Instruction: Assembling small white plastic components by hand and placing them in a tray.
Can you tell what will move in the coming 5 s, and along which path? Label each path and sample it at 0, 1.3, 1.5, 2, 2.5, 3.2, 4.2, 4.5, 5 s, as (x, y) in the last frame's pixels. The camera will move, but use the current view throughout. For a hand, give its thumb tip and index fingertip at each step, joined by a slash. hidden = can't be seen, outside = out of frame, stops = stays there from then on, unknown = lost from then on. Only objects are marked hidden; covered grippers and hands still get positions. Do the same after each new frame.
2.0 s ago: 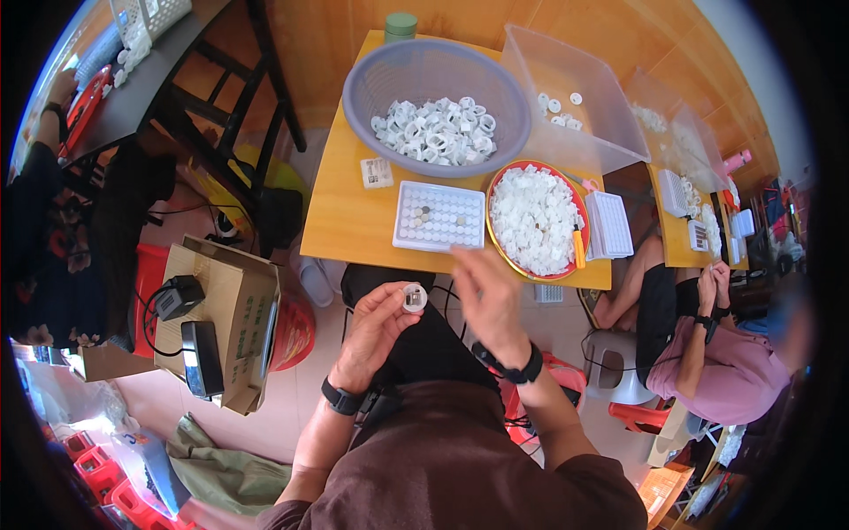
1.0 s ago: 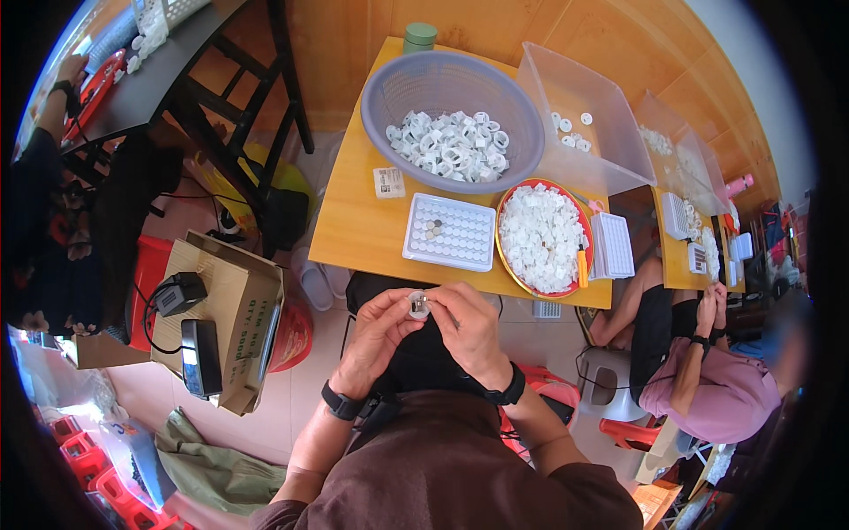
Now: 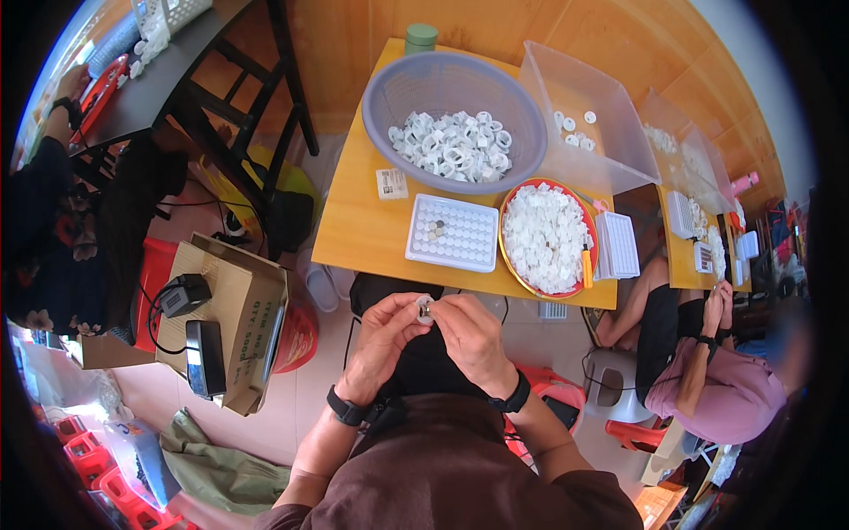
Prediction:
round white plastic housing: (424, 310) (433, 310) (434, 309) (436, 311) (442, 313) (436, 310) (437, 319) (456, 322) (473, 328)
small white plastic cover: hidden hidden hidden hidden hidden hidden (552, 256) (547, 261) (489, 305)
left hand: (411, 305)/(423, 297) (426, 306)/(437, 298) (424, 304)/(434, 296) (429, 307)/(439, 297) (432, 307)/(443, 298) (423, 304)/(434, 297) (421, 310)/(434, 304) (443, 313)/(460, 307) (456, 314)/(480, 311)
right hand: (440, 314)/(436, 305) (443, 313)/(442, 305) (445, 311)/(443, 302) (443, 308)/(449, 302) (443, 310)/(449, 297) (549, 259)/(552, 251) (556, 251)/(559, 244) (555, 259)/(555, 249) (499, 295)/(498, 279)

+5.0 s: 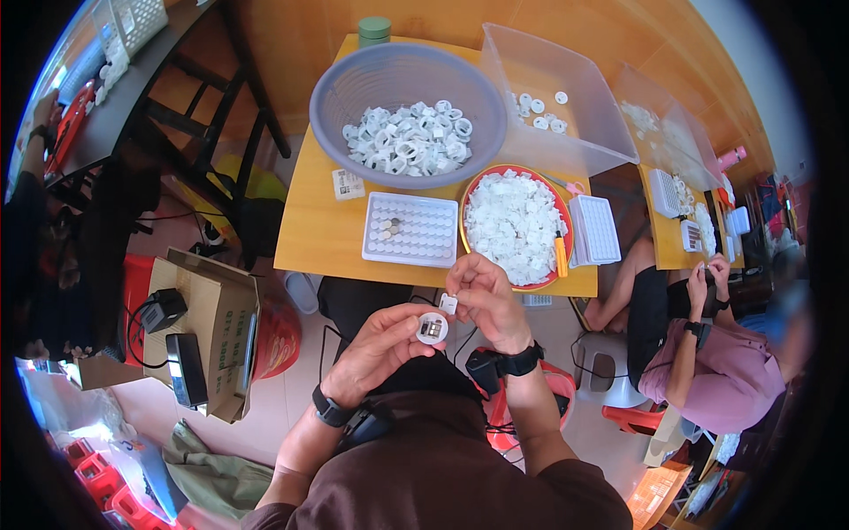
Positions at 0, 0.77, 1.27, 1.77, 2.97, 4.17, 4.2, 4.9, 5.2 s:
round white plastic housing: (431, 329) (418, 322) (409, 319) (410, 320) (414, 306) (410, 298) (411, 298) (403, 296) (396, 288)
small white plastic cover: (448, 303) (444, 304) (411, 312) (410, 314) (414, 302) hidden hidden hidden hidden
left hand: (411, 316)/(439, 310) (406, 317)/(423, 308) (399, 314)/(413, 299) (401, 315)/(413, 302) (410, 309)/(416, 295) (405, 309)/(405, 285) (404, 310)/(405, 284) (396, 305)/(395, 281) (388, 299)/(393, 279)
right hand: (458, 293)/(457, 276) (448, 300)/(440, 293) (424, 321)/(421, 311) (420, 321)/(416, 312) (422, 307)/(424, 300) (417, 303)/(416, 288) (417, 303)/(415, 289) (409, 302)/(407, 287) (405, 293)/(405, 281)

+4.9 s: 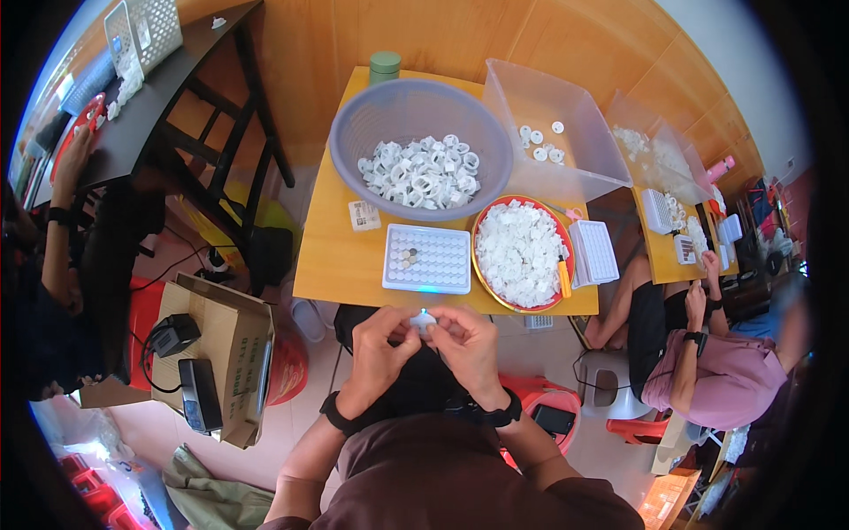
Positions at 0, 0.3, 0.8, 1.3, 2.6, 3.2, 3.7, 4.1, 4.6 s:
round white plastic housing: (423, 322) (417, 315) (408, 311) (555, 152) hidden hidden hidden hidden hidden
round white plastic housing: hidden hidden hidden hidden (437, 195) (410, 330) (395, 329) stops
silver button battery: hidden hidden hidden hidden hidden hidden (410, 254) (411, 255) (406, 317)
left hand: (417, 331)/(416, 308) (410, 325)/(413, 307) (404, 315)/(406, 296) (392, 329)/(398, 316) (379, 331)/(387, 320) (401, 337)/(403, 317) (386, 333)/(391, 315) (382, 331)/(389, 314) (381, 326)/(391, 311)
right hand: (428, 328)/(427, 314) (425, 319)/(426, 308) (415, 315)/(417, 304) (562, 155)/(561, 147) (435, 198)/(437, 197) (419, 330)/(417, 323) (420, 256)/(416, 246) (421, 257)/(418, 251) (417, 321)/(413, 312)

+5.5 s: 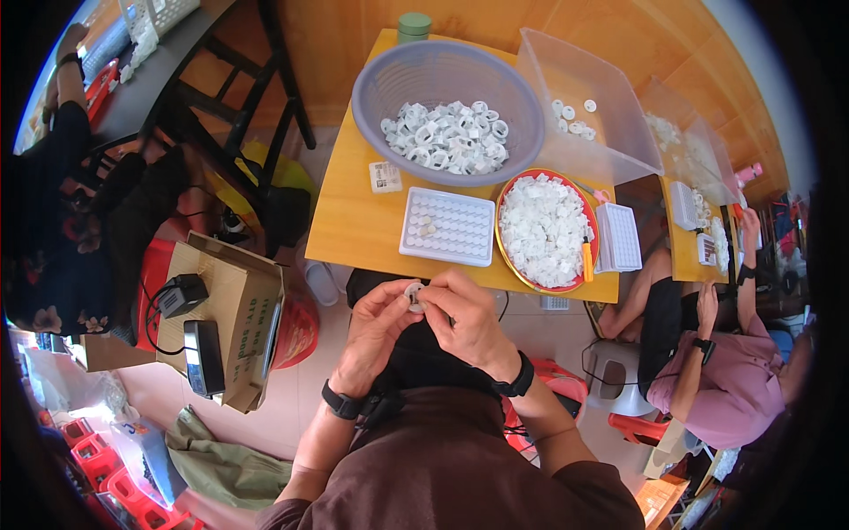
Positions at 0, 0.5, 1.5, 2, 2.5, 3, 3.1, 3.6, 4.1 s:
round white plastic housing: (415, 297) (405, 294) (404, 294) (407, 298) (411, 299) (423, 304) (425, 304) (426, 307) (436, 304)
silver button battery: hidden (431, 229) (405, 292) hidden hidden hidden hidden hidden hidden
left hand: (403, 297)/(414, 283) (392, 296)/(401, 281) (393, 293)/(402, 278) (398, 299)/(407, 284) (404, 299)/(412, 285) (415, 305)/(423, 288) (418, 306)/(427, 290) (412, 304)/(424, 292) (422, 300)/(435, 288)
right hand: (428, 301)/(424, 293) (439, 233)/(441, 227) (419, 292)/(416, 286) (420, 299)/(413, 298) (423, 301)/(420, 292) (428, 302)/(431, 298) (430, 302)/(434, 297) (428, 304)/(431, 291) (512, 270)/(510, 263)

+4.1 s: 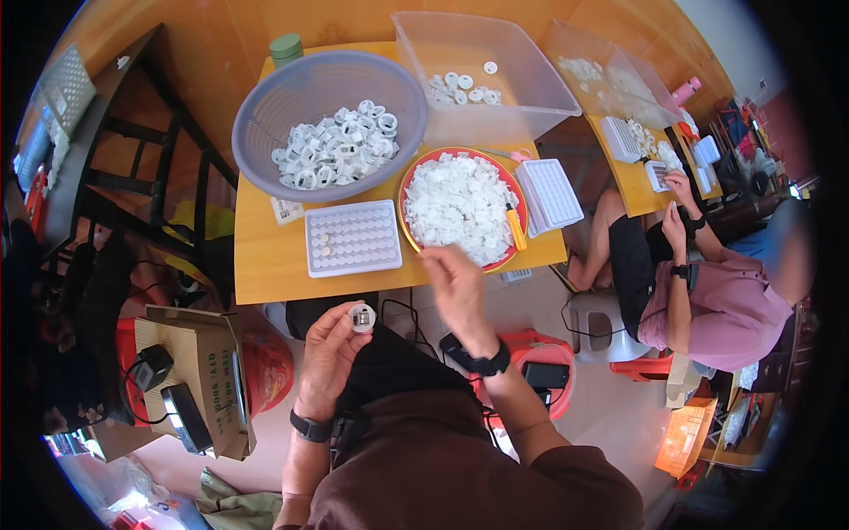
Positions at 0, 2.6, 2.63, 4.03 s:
small white plastic cover: (423, 254) (353, 323) (350, 325) (360, 325)
right hand: (431, 263)/(427, 257) (375, 320)/(362, 315) (368, 326)/(355, 320) (366, 328)/(360, 318)

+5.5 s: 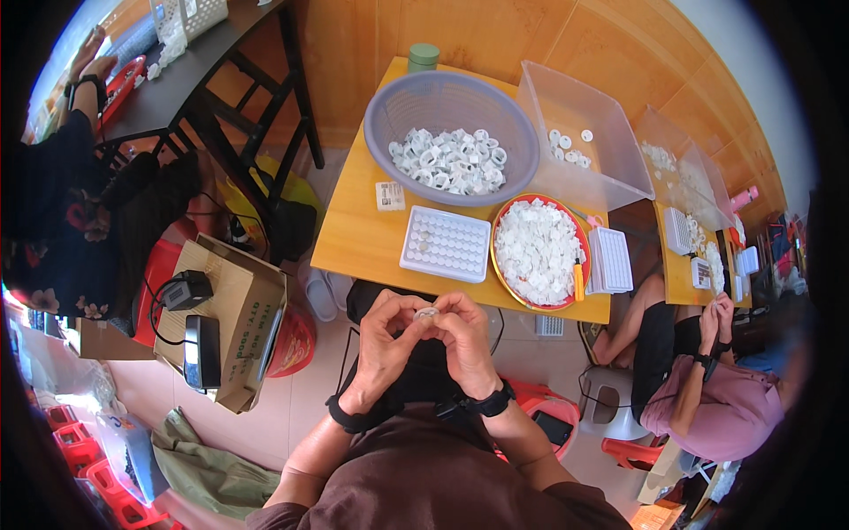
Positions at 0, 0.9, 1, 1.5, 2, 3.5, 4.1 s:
round white plastic housing: (426, 315) (422, 316) (422, 317) (428, 312) (427, 314) (473, 245) hidden
left hand: (427, 317)/(428, 309) (421, 315)/(423, 308) (421, 315)/(423, 308) (422, 319)/(423, 301) (424, 327)/(427, 302) (410, 294)/(412, 269) (405, 312)/(417, 302)
right hand: (435, 315)/(436, 309) (425, 312)/(428, 307) (425, 313)/(427, 308) (433, 317)/(433, 303) (438, 318)/(436, 306) (485, 255)/(481, 253) unknown

